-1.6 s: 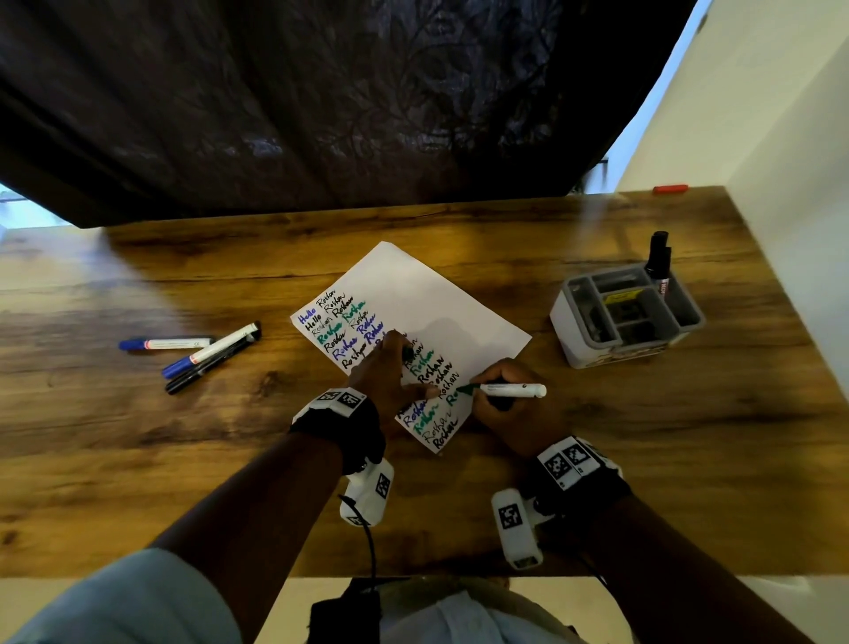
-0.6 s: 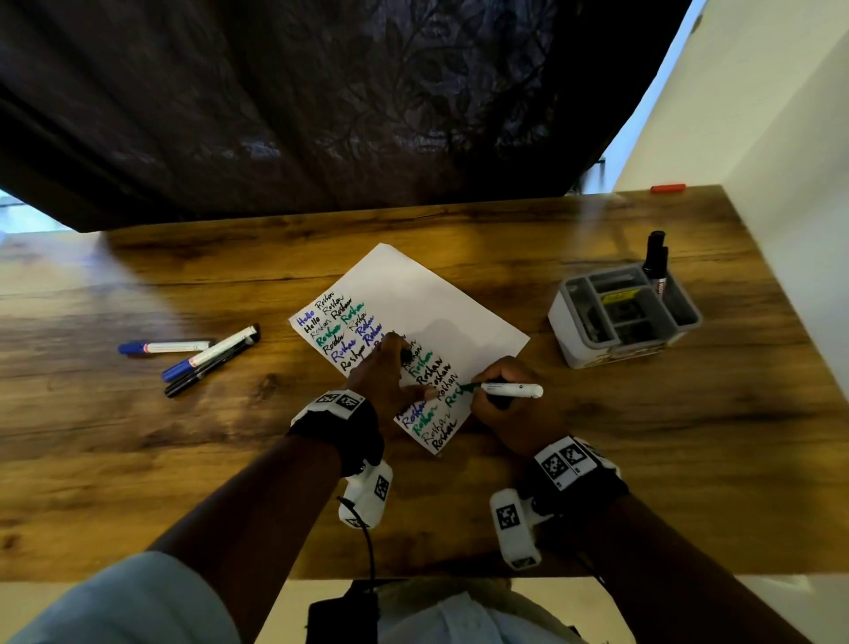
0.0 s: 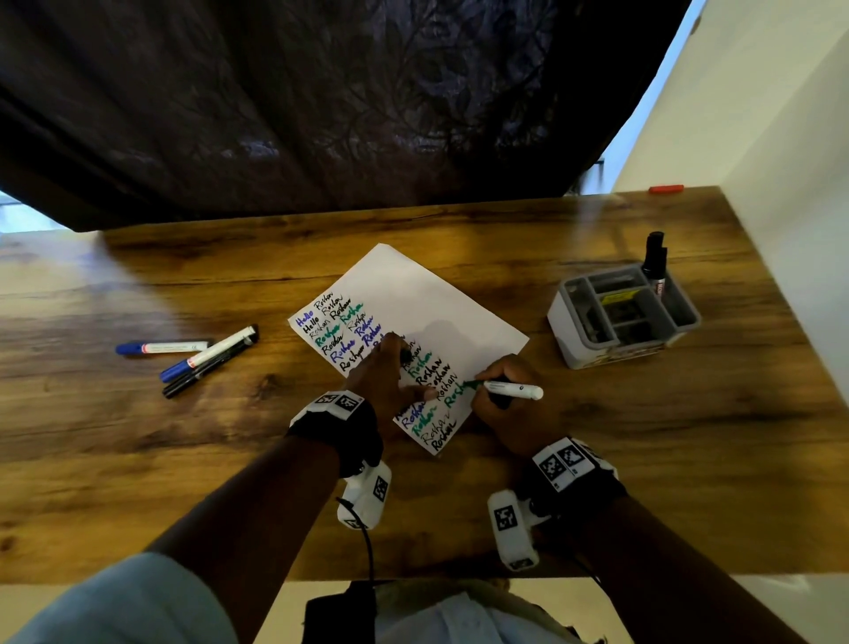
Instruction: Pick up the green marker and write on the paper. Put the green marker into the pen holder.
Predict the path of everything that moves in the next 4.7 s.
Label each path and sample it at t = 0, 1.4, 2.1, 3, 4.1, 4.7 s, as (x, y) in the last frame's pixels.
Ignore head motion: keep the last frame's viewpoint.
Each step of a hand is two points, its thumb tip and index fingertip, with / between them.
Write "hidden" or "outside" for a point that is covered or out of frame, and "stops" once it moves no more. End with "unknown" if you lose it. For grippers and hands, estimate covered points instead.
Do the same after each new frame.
green marker with white barrel: (505, 389) (515, 314) (532, 313) (589, 344) (673, 276) (671, 275)
left hand: (435, 389)/(405, 353) (447, 340)/(443, 345) (488, 340)/(480, 349) (597, 319)/(594, 295) (539, 315)/(535, 299) (309, 334)/(310, 326)
right hand: (479, 391)/(485, 384) (503, 314)/(492, 318) (512, 314)/(504, 326) (585, 344)/(586, 328) (682, 296)/(699, 284) (427, 302)/(424, 296)

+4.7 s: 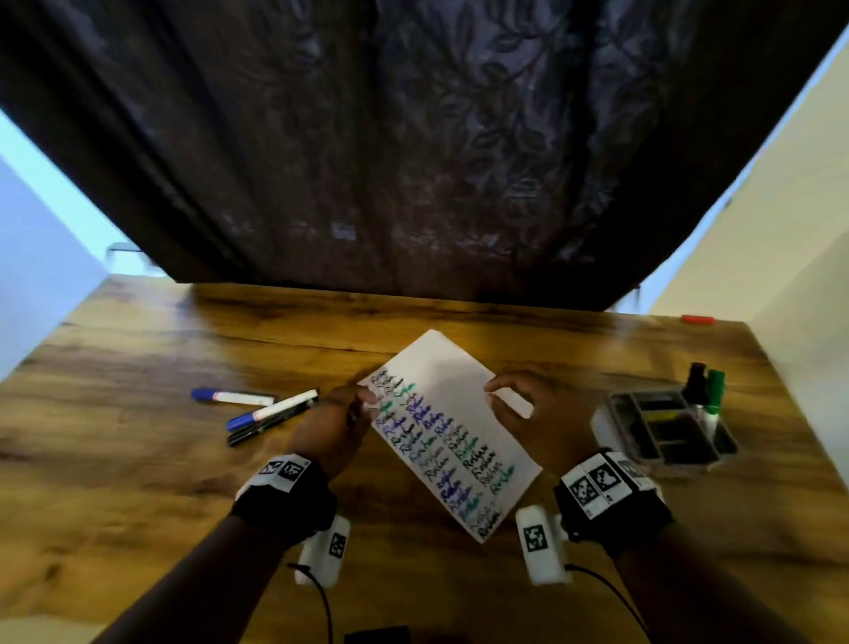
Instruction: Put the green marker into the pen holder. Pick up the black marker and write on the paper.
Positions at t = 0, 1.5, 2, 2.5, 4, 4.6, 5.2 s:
black marker: (272, 424) (527, 407) (596, 445) (561, 460) (549, 494) (553, 490) (557, 484)
left hand: (373, 409)/(375, 401) (476, 396)/(483, 391) (537, 435)/(543, 450) (474, 472)/(482, 445) (487, 508)/(494, 452) stops
right hand: (490, 398)/(488, 392) (507, 368)/(476, 369) (593, 405)/(553, 421) (538, 457)/(541, 449) (527, 485)/(534, 497) (532, 490)/(562, 505) (538, 485)/(564, 497)

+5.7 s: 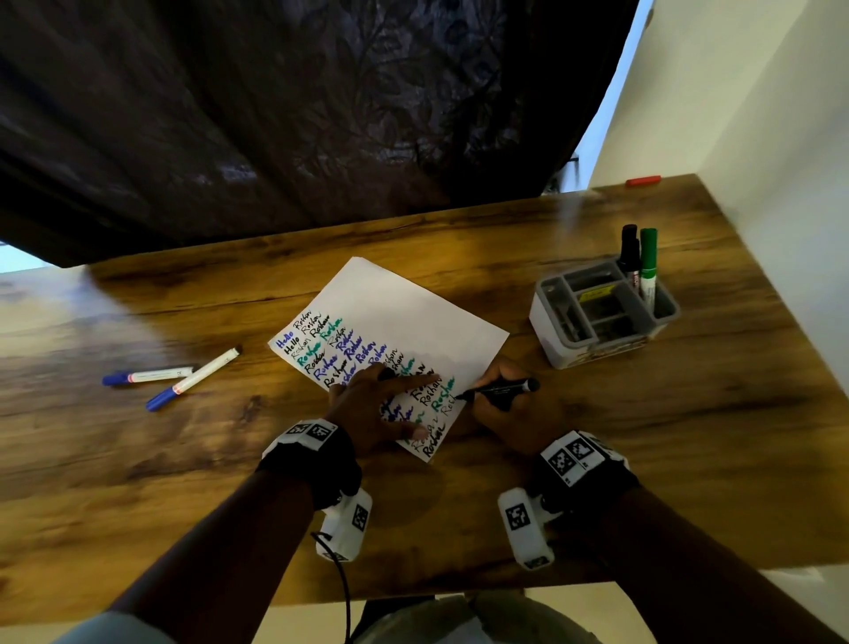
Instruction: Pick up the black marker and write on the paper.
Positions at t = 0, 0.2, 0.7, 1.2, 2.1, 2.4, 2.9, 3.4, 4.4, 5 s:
black marker: (497, 389) (495, 388) (497, 386) (501, 377) (486, 318) (482, 317) (481, 318) (509, 269) (509, 334) (611, 219)
left hand: (428, 427)/(429, 370) (427, 427)/(428, 370) (427, 426)/(428, 371) (427, 427)/(428, 367) (407, 365)/(415, 355) (422, 361)/(433, 348) (439, 347)/(454, 352) (452, 312)/(471, 277) (494, 321)/(501, 307) (497, 299)/(490, 270)
right hand: (467, 388)/(482, 401) (470, 392)/(495, 406) (472, 388)/(500, 410) (476, 382)/(496, 398) (480, 320)/(469, 322) (466, 320)/(458, 320) (461, 319)/(459, 327) (490, 269)/(483, 282) (503, 349)/(508, 351) (598, 222)/(610, 206)

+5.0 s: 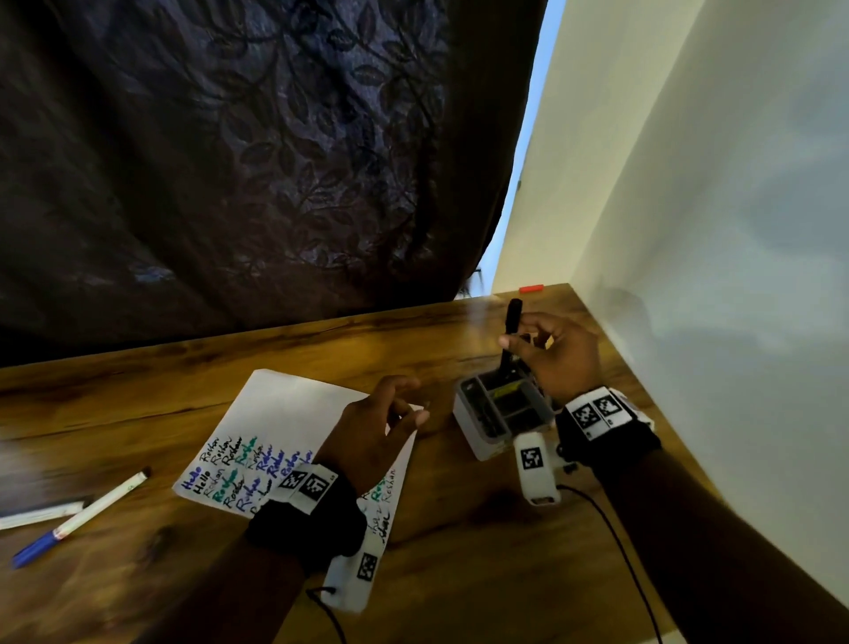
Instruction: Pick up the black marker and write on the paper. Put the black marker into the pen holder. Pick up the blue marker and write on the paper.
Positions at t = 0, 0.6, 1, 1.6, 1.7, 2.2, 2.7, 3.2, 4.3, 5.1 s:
black marker: (511, 335) (505, 355) (497, 357) (497, 357) (497, 357) (497, 357) (497, 357) (497, 357) (497, 357) hidden
blue marker with white barrel: (81, 518) (81, 518) (81, 518) (81, 518) (81, 516) (98, 517) (227, 466) (281, 450) (324, 443) (292, 436)
white paper with handwriting: (305, 458) (305, 458) (305, 458) (305, 458) (305, 458) (305, 458) (305, 458) (305, 458) (354, 510) (344, 500)
left hand: (427, 408)/(419, 380) (419, 410)/(417, 390) (397, 423)/(398, 405) (136, 518)/(134, 471) (86, 533)/(84, 495) (79, 537)/(77, 514) (199, 486)/(212, 477) (227, 482)/(241, 466) (241, 493)/(203, 467) (239, 497)/(206, 470)
right hand: (502, 338)/(509, 324) (494, 370)/(506, 355) (476, 351)/(491, 315) (239, 454)/(242, 431) (225, 461)/(227, 443) (282, 478)/(281, 450) (259, 498)/(274, 448) (257, 427)/(233, 458) (293, 447)/(289, 446) (267, 446)/(272, 439)

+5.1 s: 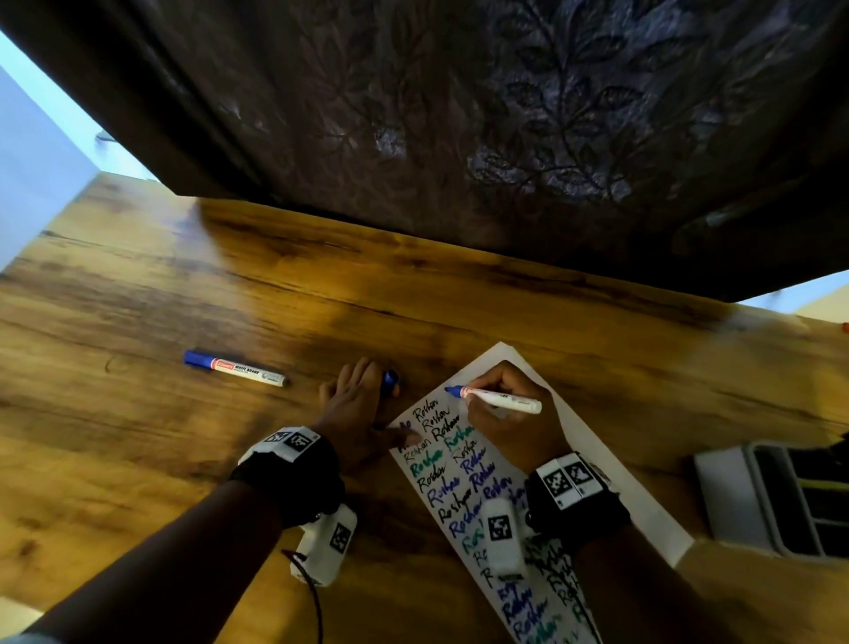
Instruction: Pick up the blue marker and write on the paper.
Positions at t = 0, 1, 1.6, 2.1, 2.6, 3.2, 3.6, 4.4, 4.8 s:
blue marker with white barrel: (494, 398) (493, 401) (497, 395) (500, 396) (505, 393) (507, 393) (515, 384) (609, 411) (620, 467)
left hand: (421, 435)/(394, 388) (422, 436)/(392, 391) (421, 436)/(393, 389) (421, 435)/(394, 391) (422, 435)/(396, 391) (421, 434)/(394, 392) (423, 433)/(395, 388) (437, 410)/(434, 424) (513, 480)/(513, 468)
right hand: (467, 399)/(473, 393) (467, 402)/(476, 399) (471, 394)/(479, 391) (475, 393)/(483, 392) (478, 392)/(487, 389) (481, 393)/(490, 390) (489, 378)/(496, 375) (599, 410)/(577, 411) (619, 475)/(606, 492)

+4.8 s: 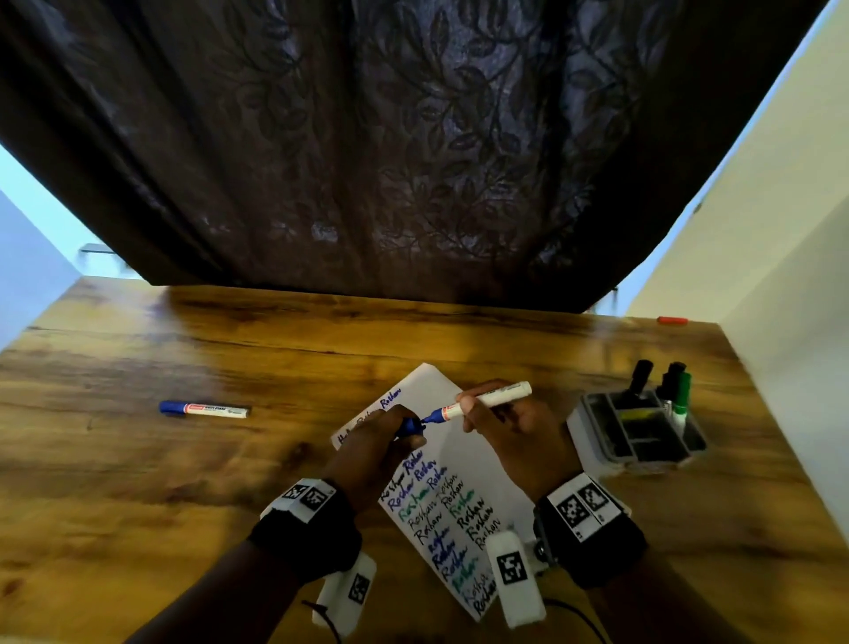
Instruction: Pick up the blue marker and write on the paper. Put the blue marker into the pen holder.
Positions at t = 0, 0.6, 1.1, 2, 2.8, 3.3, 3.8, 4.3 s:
blue marker with white barrel: (478, 402) (503, 412) (528, 413) (684, 397) (602, 386) stops
left hand: (421, 436)/(421, 429) (471, 449)/(476, 451) (492, 430)/(489, 432) (568, 425)/(563, 422) (546, 414)/(541, 413) (542, 411)/(536, 411) (396, 404)/(397, 405) (230, 435)/(231, 433)
right hand: (468, 398)/(465, 413) (495, 403)/(483, 419) (521, 408)/(515, 405) (692, 384)/(691, 387) (599, 380)/(603, 383) (600, 371)/(612, 345) (411, 368)/(413, 350) (245, 403)/(247, 382)

